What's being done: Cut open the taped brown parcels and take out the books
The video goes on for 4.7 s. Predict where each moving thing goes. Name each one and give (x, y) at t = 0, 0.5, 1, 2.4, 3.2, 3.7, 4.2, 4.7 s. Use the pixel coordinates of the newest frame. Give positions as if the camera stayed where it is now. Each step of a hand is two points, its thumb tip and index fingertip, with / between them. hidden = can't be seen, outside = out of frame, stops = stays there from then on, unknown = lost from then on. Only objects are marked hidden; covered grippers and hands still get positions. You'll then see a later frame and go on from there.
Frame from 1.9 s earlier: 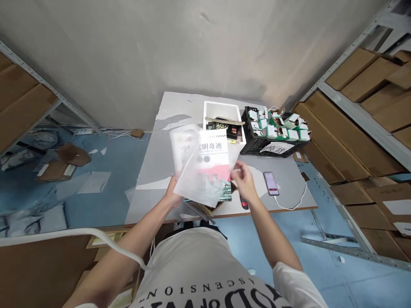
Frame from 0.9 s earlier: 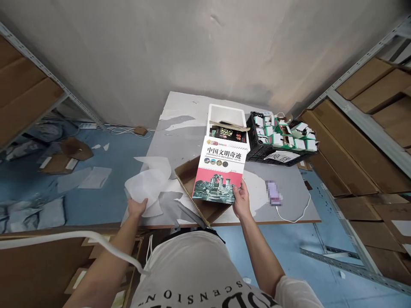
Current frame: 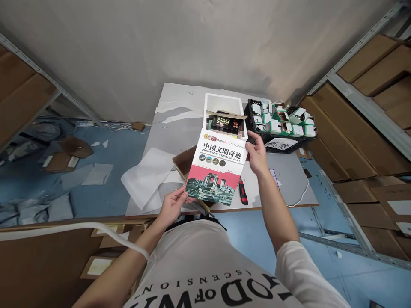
white and pink paperback book: (217, 168) (227, 182) (205, 155) (206, 159) (216, 160) (229, 104) (224, 110) (224, 110)
larger brown cardboard box: (187, 169) (187, 169) (187, 169) (187, 169) (187, 169) (187, 169) (187, 169) (204, 174)
left hand: (190, 193)/(192, 185) (195, 195)/(199, 190) unknown
right hand: (245, 144)/(246, 136) (246, 144)/(242, 139) (225, 128)/(223, 128) (225, 129)/(224, 131) (227, 131)/(227, 133) (250, 110)/(250, 109) unknown

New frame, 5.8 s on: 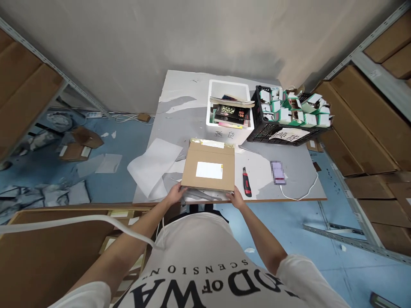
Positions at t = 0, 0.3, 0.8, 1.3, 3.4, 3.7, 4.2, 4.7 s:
larger brown cardboard box: (209, 169) (209, 168) (209, 172) (212, 164) (210, 155) (209, 153) (208, 151) (213, 153)
red and black utility knife: (247, 182) (247, 182) (247, 182) (247, 182) (233, 151) (201, 151) (207, 152) (248, 159)
left hand: (189, 188)/(189, 185) (187, 184)/(183, 178) (187, 168)/(181, 170) (198, 162)/(185, 159) (205, 172)/(205, 163) stops
right hand: (227, 194)/(228, 183) (233, 184)/(232, 178) (236, 169)/(235, 176) (235, 161)/(236, 168) (229, 159)/(225, 148) (208, 155)/(198, 151) (216, 155)/(205, 152) (257, 160)/(244, 157)

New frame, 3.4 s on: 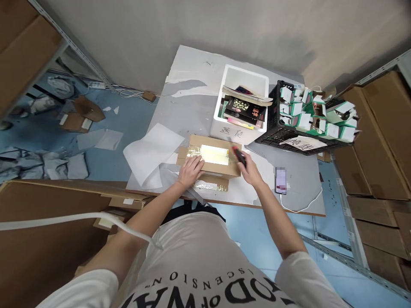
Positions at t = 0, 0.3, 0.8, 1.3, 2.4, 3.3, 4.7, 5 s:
white foam wrapping sleeve: (151, 153) (151, 153) (151, 153) (151, 153) (151, 153) (162, 153) hidden (229, 222)
larger brown cardboard box: (213, 159) (212, 155) (211, 153) (217, 156) (220, 167) (211, 169) (261, 275) (261, 275)
red and black utility knife: (240, 156) (203, 148) (208, 149) (254, 165) (247, 181) (248, 186) stops
left hand: (204, 172)/(205, 162) (204, 171)/(206, 162) (204, 172)/(204, 164) (206, 173)/(207, 163) (203, 178)/(207, 163) (174, 170)/(177, 166) unknown
right hand: (233, 163)/(230, 150) (210, 155)/(200, 148) (219, 156)/(207, 151) (263, 169)/(249, 162) (245, 185)/(254, 181) (232, 176)/(237, 168) (273, 270)/(263, 261) (258, 228)/(253, 219)

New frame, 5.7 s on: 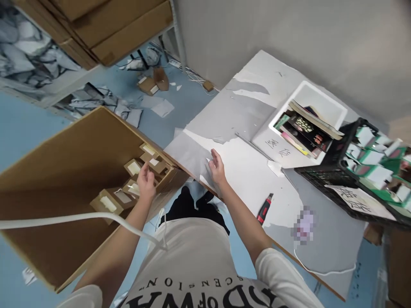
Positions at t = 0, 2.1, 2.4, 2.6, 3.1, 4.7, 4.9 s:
slim taped brown parcel: hidden (134, 184) (137, 181) (141, 180) (131, 178) (69, 203) (113, 193)
left hand: (152, 171)/(148, 162) (141, 194)/(140, 194) (134, 190)/(130, 190) (135, 189)/(131, 187) (125, 188)/(119, 185) (18, 243)/(31, 206) (66, 218)/(80, 185)
right hand: (210, 162)/(212, 150) (136, 179)/(133, 176) (143, 176)/(149, 171) (146, 178)/(155, 173) (138, 176)/(147, 172) unknown

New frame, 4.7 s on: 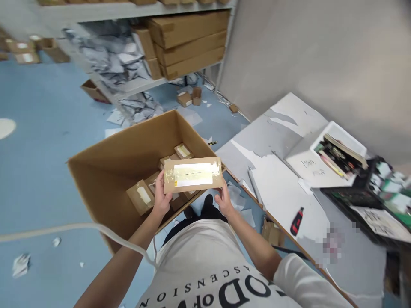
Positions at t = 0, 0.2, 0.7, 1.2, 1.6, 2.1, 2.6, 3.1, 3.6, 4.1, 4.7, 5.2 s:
slim taped brown parcel: (193, 175) (222, 173) (286, 185) (292, 187) (289, 187) (284, 187) (289, 189) (284, 188) (280, 188) (283, 188) (288, 189) (284, 189)
left hand: (172, 193)/(165, 171) (201, 183)/(196, 163) (273, 179)/(266, 170) (286, 178)/(279, 171) (280, 182)/(275, 170) (269, 182)/(267, 182) (276, 178)/(271, 180) (275, 176)/(267, 179) (268, 178)/(266, 176) (267, 185)/(265, 185) (277, 176)/(268, 179) (272, 178)/(268, 176)

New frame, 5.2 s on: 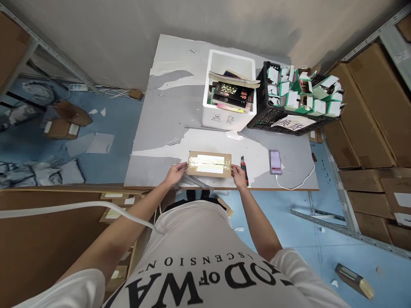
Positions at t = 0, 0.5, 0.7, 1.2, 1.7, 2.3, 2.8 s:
left hand: (188, 169)/(189, 164) (190, 168)/(191, 166) (191, 161)/(189, 168) (189, 159)/(189, 165) (192, 176)/(192, 172) (193, 158)/(191, 165) (192, 158)/(191, 156)
right hand: (232, 168)/(229, 167) (226, 174)/(227, 172) (228, 167)/(229, 172) (231, 165)/(228, 170) (224, 178)/(227, 175) (228, 162)/(231, 166) (239, 174)/(244, 169)

